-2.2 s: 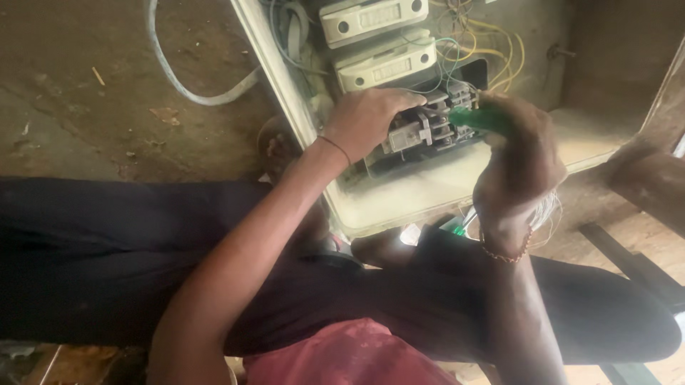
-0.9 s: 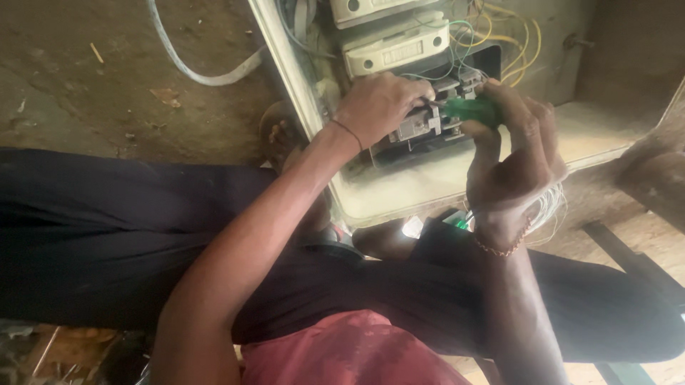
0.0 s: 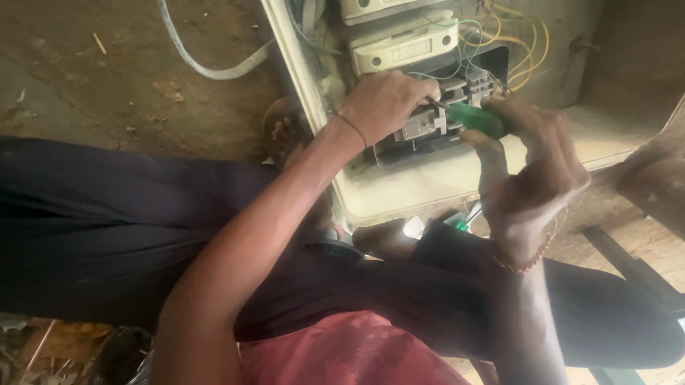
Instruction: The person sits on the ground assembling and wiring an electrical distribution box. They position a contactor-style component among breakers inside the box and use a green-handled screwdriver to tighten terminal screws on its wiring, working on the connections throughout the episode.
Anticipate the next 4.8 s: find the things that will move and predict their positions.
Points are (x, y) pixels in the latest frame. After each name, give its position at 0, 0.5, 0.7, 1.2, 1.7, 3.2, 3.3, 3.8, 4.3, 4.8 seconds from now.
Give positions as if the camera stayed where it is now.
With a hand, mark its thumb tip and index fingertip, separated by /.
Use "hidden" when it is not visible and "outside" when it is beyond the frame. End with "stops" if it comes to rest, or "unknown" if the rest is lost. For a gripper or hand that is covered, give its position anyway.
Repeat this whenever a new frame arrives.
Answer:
green-handled screwdriver: (460, 113) (472, 126) (472, 129) (466, 121) hidden hidden hidden outside (452, 62) (427, 68)
left hand: (420, 91)/(421, 97) (421, 96)/(434, 101) (430, 95)/(444, 96) (434, 97)/(441, 83) (420, 73)/(434, 47) (472, 8)/outside (456, 25)/outside (490, 3)/outside (426, 45)/(434, 32) (415, 59)/(427, 46)
right hand: (468, 120)/(496, 105) (471, 135)/(499, 121) (468, 140)/(488, 126) (459, 140)/(460, 100) (458, 91)/(431, 57) (499, 39)/(517, 3) (480, 56)/(493, 22) (509, 14)/outside (448, 83)/(449, 50) (421, 77)/(426, 52)

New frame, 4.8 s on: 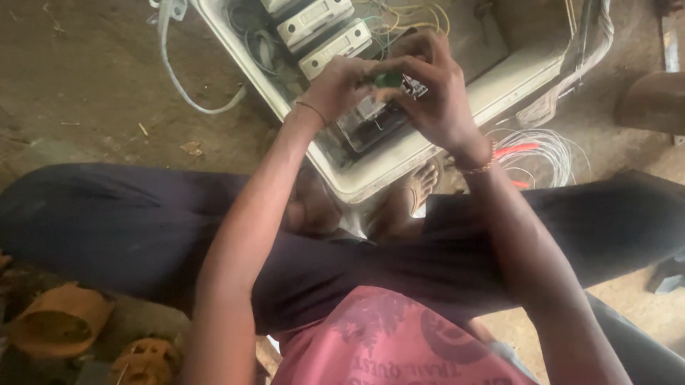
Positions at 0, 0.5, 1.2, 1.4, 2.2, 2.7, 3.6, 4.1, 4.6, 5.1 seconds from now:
green-handled screwdriver: (385, 79) (390, 84) (410, 72) (406, 72) (395, 71) (375, 100) (363, 100) (357, 93) (356, 104) (359, 105)
left hand: (382, 87)/(389, 73) (390, 97)/(392, 84) (387, 88)/(395, 73) (380, 89)/(389, 78) (371, 93)/(380, 80) (366, 105)/(367, 93) (367, 104)/(381, 97) (363, 105)/(376, 100) (371, 115)/(377, 105) (361, 108)/(382, 99)
right hand: (384, 90)/(377, 65) (401, 94)/(381, 82) (420, 83)/(409, 61) (413, 94)/(398, 69) (398, 98)/(384, 66) (385, 111)/(365, 88) (387, 105)/(365, 92) (374, 100)/(361, 84) (381, 102)/(361, 94) (378, 109)/(366, 97)

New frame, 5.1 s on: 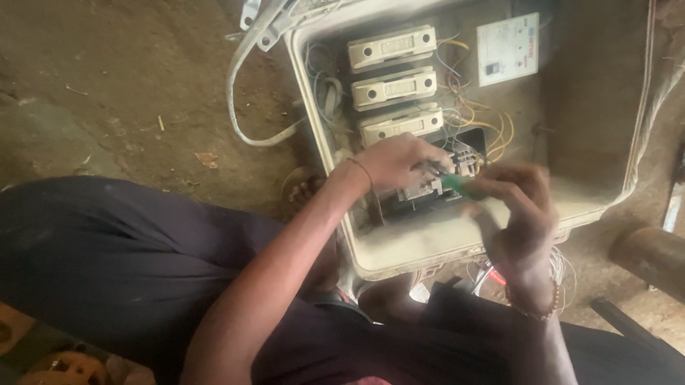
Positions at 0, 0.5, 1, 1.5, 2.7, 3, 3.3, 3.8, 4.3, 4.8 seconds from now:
green-handled screwdriver: (453, 183) (462, 184) (466, 189) hidden hidden (456, 193) (465, 185) (459, 188) (497, 272) (527, 279)
left hand: (428, 171)/(454, 171) (395, 194)/(394, 178) (413, 208)/(400, 178) (409, 200)/(397, 181) (393, 135)/(398, 124) (389, 132)/(394, 123) (385, 137)/(394, 128) (383, 142)/(391, 131) (389, 142)/(395, 137) (412, 207)/(414, 173)
right hand: (471, 194)/(467, 179) (466, 190)/(468, 169) (463, 197)/(479, 186) (462, 193)/(465, 177) (462, 212)/(455, 194) (464, 193)/(468, 183) (465, 201)/(479, 179) (479, 207)/(469, 188) (548, 278)/(550, 275) (568, 277)/(568, 279)

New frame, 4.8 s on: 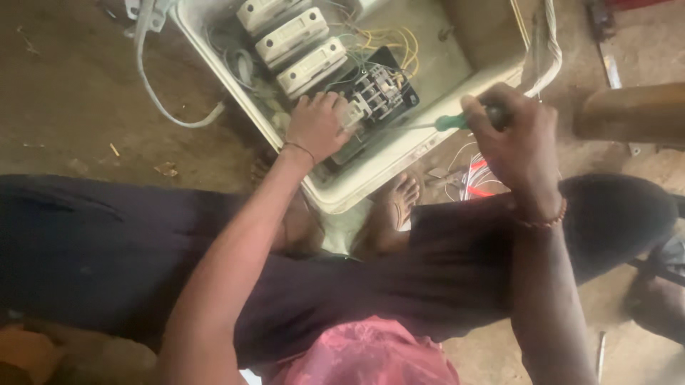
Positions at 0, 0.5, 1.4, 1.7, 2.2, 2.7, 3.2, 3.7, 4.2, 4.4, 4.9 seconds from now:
green-handled screwdriver: (444, 123) (475, 106) (506, 35) (505, 39) (462, 61) (399, 86) (371, 95) (358, 100) (341, 115) (346, 120) (353, 119)
left hand: (354, 133)/(343, 102) (351, 126)/(340, 97) (389, 106)/(382, 87) (391, 104)/(390, 94) (398, 103)/(406, 87) (370, 109)/(379, 106) (362, 118)/(368, 111) (362, 117)/(368, 105) (365, 128)/(371, 106) (364, 131)/(371, 111) (357, 132)/(360, 111)
right hand: (468, 99)/(476, 107) (491, 98)/(503, 99) (525, 31)/(538, 29) (532, 41)/(542, 32) (445, 73)/(466, 51) (387, 106)/(407, 77) (369, 115)/(365, 74) (358, 119)/(356, 81) (358, 136)/(333, 108) (367, 138)/(333, 118) (332, 139)/(328, 128)

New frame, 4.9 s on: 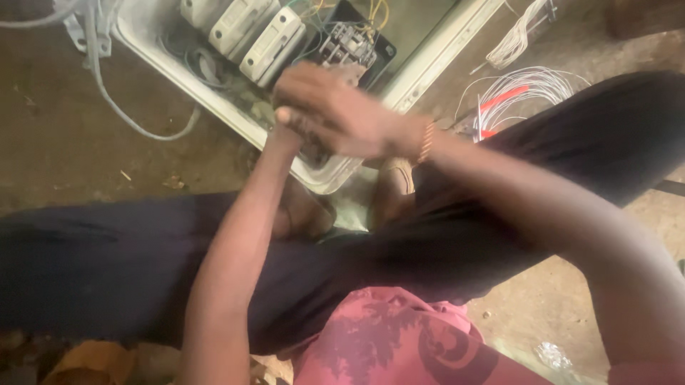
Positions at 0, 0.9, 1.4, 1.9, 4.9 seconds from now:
green-handled screwdriver: (303, 92) (321, 87) (308, 106) (306, 109) hidden
left hand: (339, 102)/(337, 78) (333, 101)/(342, 81) (328, 88)/(340, 65) (335, 89)/(342, 72) (360, 68)/(346, 47)
right hand: (285, 119)/(283, 107) (265, 138)/(263, 113) (283, 162)/(256, 147) (296, 166)/(271, 150) unknown

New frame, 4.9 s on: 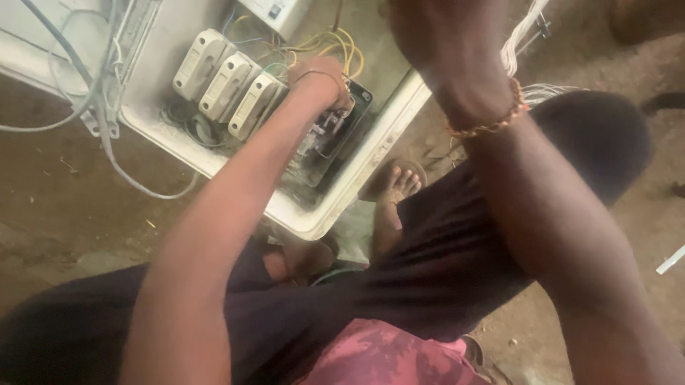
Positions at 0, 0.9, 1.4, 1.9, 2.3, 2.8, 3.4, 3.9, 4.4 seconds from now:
green-handled screwdriver: hidden hidden hidden (355, 79) (263, 50) (265, 69) (251, 82) (261, 73) (261, 76)
left hand: (344, 106)/(330, 87) (342, 204)/(339, 196) (339, 197)/(338, 191) (315, 156)/(319, 141) (298, 94)/(300, 80) (299, 116)/(300, 106) (302, 123)/(295, 111) (304, 121)/(298, 106) (304, 115)/(299, 108)

